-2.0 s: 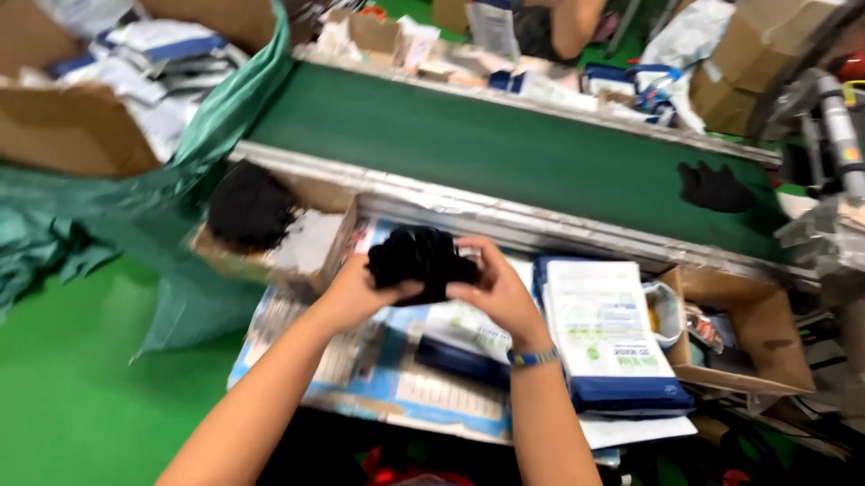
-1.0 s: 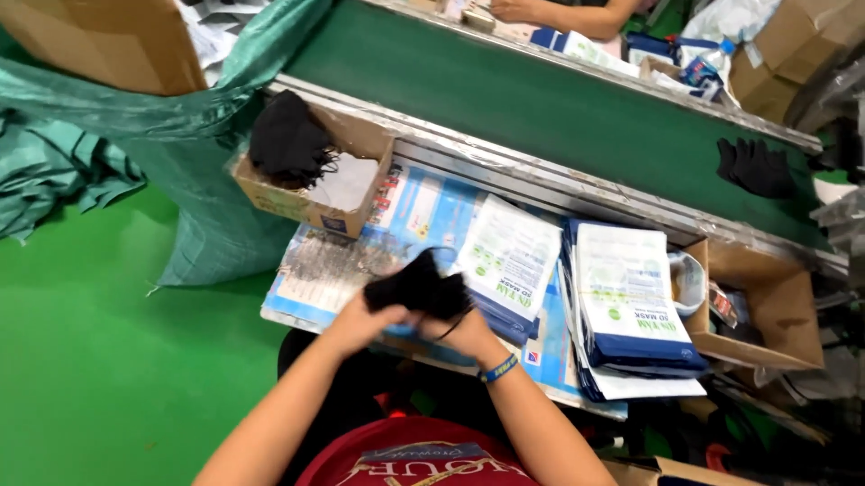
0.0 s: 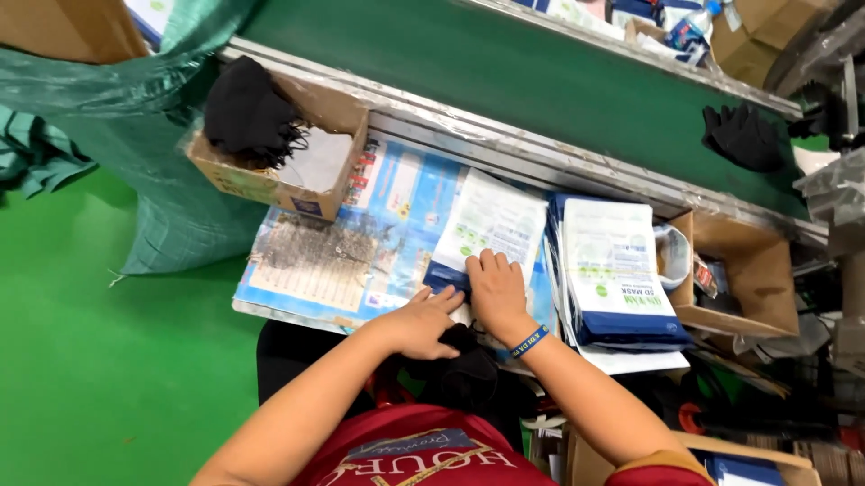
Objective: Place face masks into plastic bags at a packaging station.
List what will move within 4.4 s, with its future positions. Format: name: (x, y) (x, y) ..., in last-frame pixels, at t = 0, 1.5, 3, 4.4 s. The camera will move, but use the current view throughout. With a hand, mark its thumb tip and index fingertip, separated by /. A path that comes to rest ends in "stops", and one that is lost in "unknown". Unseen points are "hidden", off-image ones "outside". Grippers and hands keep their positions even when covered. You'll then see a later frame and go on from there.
stack of black face masks: (457, 359) (393, 287) hidden hidden
white and blue plastic mask bag: (489, 236) (471, 268) (462, 332) outside
left hand: (452, 357)/(451, 329) (413, 294)/(420, 283) (423, 376)/(429, 347) (248, 75)/(259, 70)
right hand: (474, 282)/(471, 270) (418, 312)/(416, 273) (466, 340)/(453, 323) (534, 302)/(523, 298)

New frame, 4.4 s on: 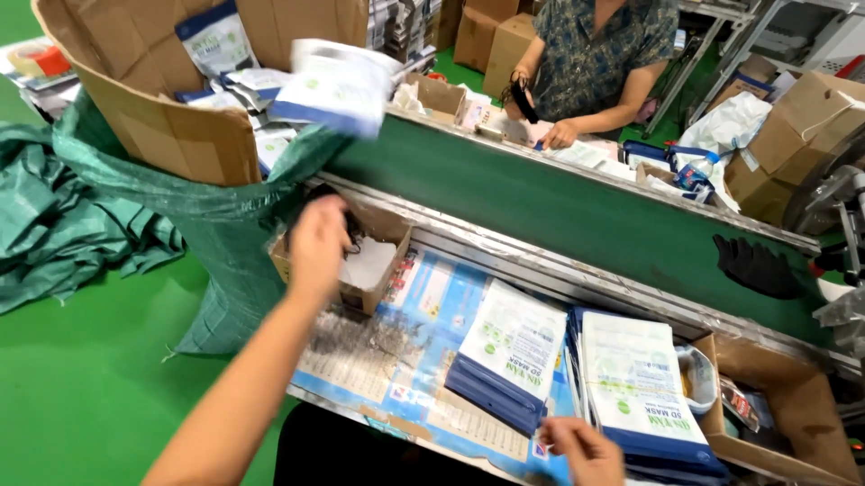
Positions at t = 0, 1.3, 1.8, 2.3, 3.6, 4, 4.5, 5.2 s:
white and blue plastic mask bag: (331, 88) (277, 74) (277, 74) (277, 74) (277, 74) (277, 74) hidden hidden
stack of black face masks: hidden (717, 247) (717, 247) (717, 247) (577, 195) (532, 241) (412, 379) (447, 426)
left hand: (342, 212)/(349, 207) (396, 372)/(391, 349) (395, 375)/(393, 358) (392, 380)/(391, 365) (532, 216)/(507, 201) (489, 265)/(484, 247) (408, 400)/(407, 348) (421, 454)/(431, 419)
right hand: (560, 425)/(550, 421) (532, 432)/(526, 425) (598, 345)/(603, 331) (600, 325)/(627, 296) (526, 236)/(539, 219) (520, 244)/(508, 231) (416, 403)/(423, 365) (434, 465)/(437, 417)

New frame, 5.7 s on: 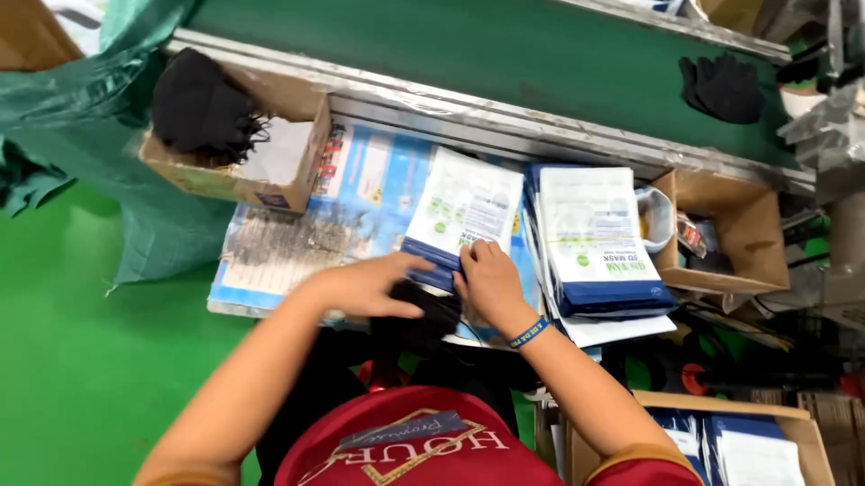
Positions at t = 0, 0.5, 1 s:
white and blue plastic mask bag: (464, 216) (471, 204) (468, 199)
left hand: (414, 316)/(429, 267) (440, 320)/(446, 255) (441, 318)/(430, 289)
right hand: (455, 279)/(460, 254) (471, 266)/(469, 260) (449, 232)/(436, 219)

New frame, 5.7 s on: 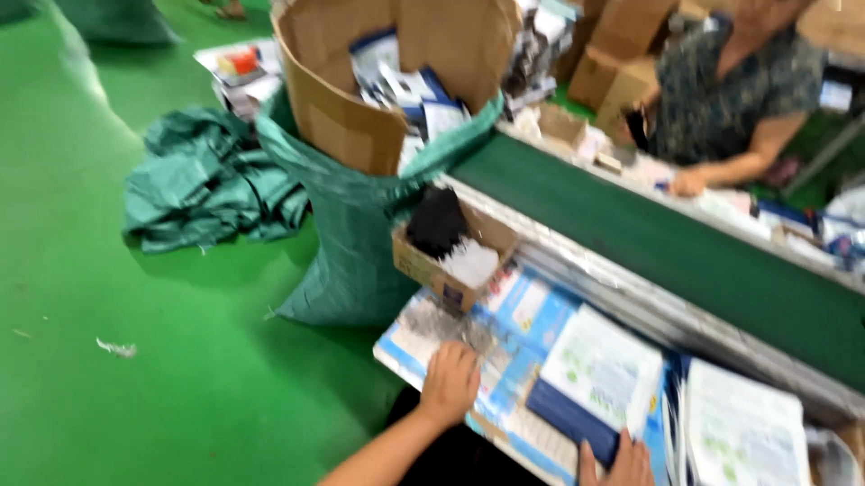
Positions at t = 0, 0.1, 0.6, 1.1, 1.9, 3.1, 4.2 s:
stack of black face masks: hidden hidden outside outside (665, 244) (495, 357) (543, 473)
left hand: (477, 370)/(475, 357) (479, 361)/(477, 350) (476, 359)/(476, 350) (474, 368)/(474, 353) (543, 322)/(548, 304) (477, 390)/(482, 338) (548, 478)/(560, 422)
right hand: (589, 445)/(628, 431) (584, 444)/(628, 429) (576, 438)/(619, 421) (604, 445)/(642, 420) (669, 263)/(678, 261) (493, 389)/(503, 357) (573, 425)/(580, 426)

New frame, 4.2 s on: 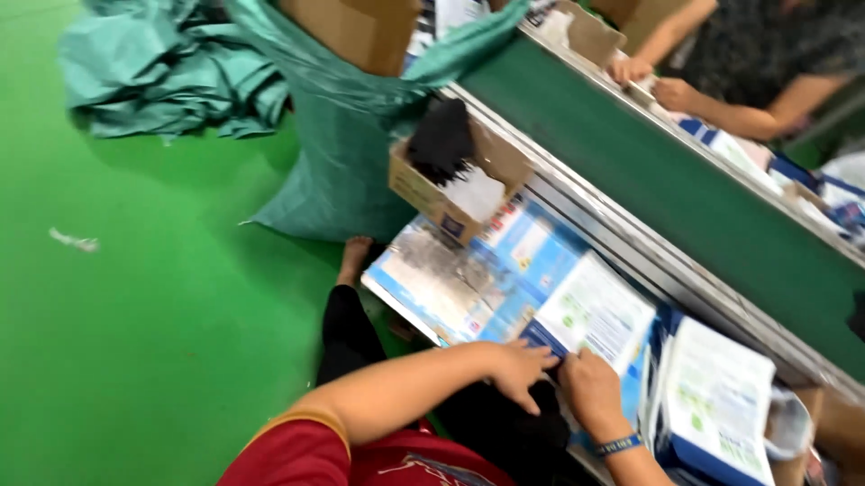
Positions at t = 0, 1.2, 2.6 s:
stack of black face masks: (530, 412) (508, 352) hidden
white and blue plastic mask bag: (592, 319) (563, 336) (509, 444)
left hand: (533, 416)/(550, 365) (519, 345)/(525, 332) (509, 419)/(520, 390)
right hand: (564, 369)/(571, 370) (533, 361)/(547, 330) (522, 430)/(517, 427)

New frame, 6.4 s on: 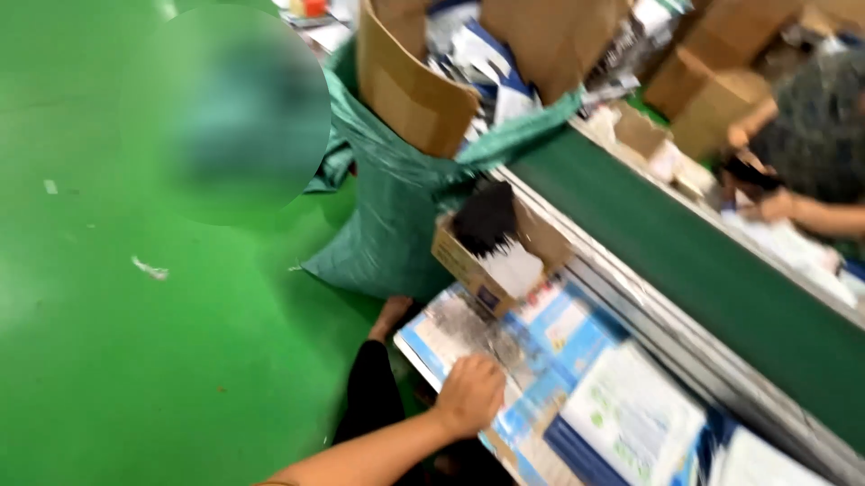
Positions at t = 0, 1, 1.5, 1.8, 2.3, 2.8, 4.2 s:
stack of black face masks: hidden outside outside outside (735, 304) (758, 317) (544, 439)
left hand: (500, 396)/(496, 386) (503, 396)/(505, 379) (502, 396)/(506, 386) (484, 387)/(487, 377) (602, 359)/(609, 343) (753, 326)/(729, 285) outside
right hand: (527, 408)/(524, 438) (537, 457)/(486, 443) unknown

